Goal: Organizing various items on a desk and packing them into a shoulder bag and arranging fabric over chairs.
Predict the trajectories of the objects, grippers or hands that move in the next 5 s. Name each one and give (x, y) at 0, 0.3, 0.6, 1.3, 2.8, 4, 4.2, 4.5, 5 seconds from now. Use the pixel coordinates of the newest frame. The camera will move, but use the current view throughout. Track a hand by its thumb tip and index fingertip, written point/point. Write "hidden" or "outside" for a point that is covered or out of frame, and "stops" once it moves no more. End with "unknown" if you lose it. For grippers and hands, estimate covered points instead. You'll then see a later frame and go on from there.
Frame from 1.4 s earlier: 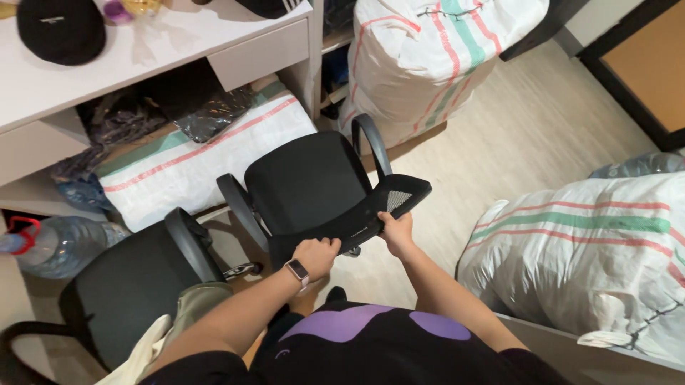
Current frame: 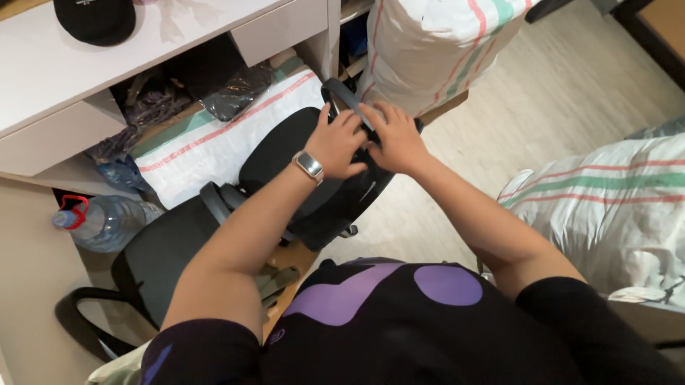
olive green garment: (120, 372) (120, 372) (120, 372) (120, 372) (120, 372) (213, 328) (217, 322) (229, 329) (238, 335)
left hand: (361, 170)/(362, 138) (358, 162)/(360, 137) (322, 147)/(324, 126) (186, 352)/(173, 334) outside outside/(179, 383) outside/(164, 384) outside outside
right hand: (373, 147)/(362, 108) (362, 145)/(347, 103) (304, 172)/(260, 128) outside outside (237, 368)/(221, 347) (238, 359)/(226, 339) (264, 307)/(270, 280) (287, 298)/(307, 290)

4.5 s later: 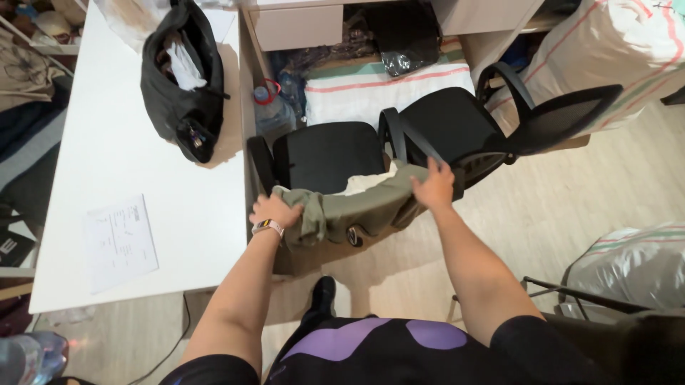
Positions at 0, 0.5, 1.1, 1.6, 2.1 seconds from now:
olive green garment: (353, 209) (356, 218) (354, 221) (348, 228) (342, 233)
left hand: (301, 202)/(282, 198) (278, 206)/(274, 204) (326, 246)/(322, 226) (289, 225)/(279, 231) (296, 221)/(281, 228)
right hand: (413, 178)/(427, 158) (430, 184)/(445, 190) (421, 195)/(432, 184) (431, 192)/(440, 202) (434, 197)/(435, 201)

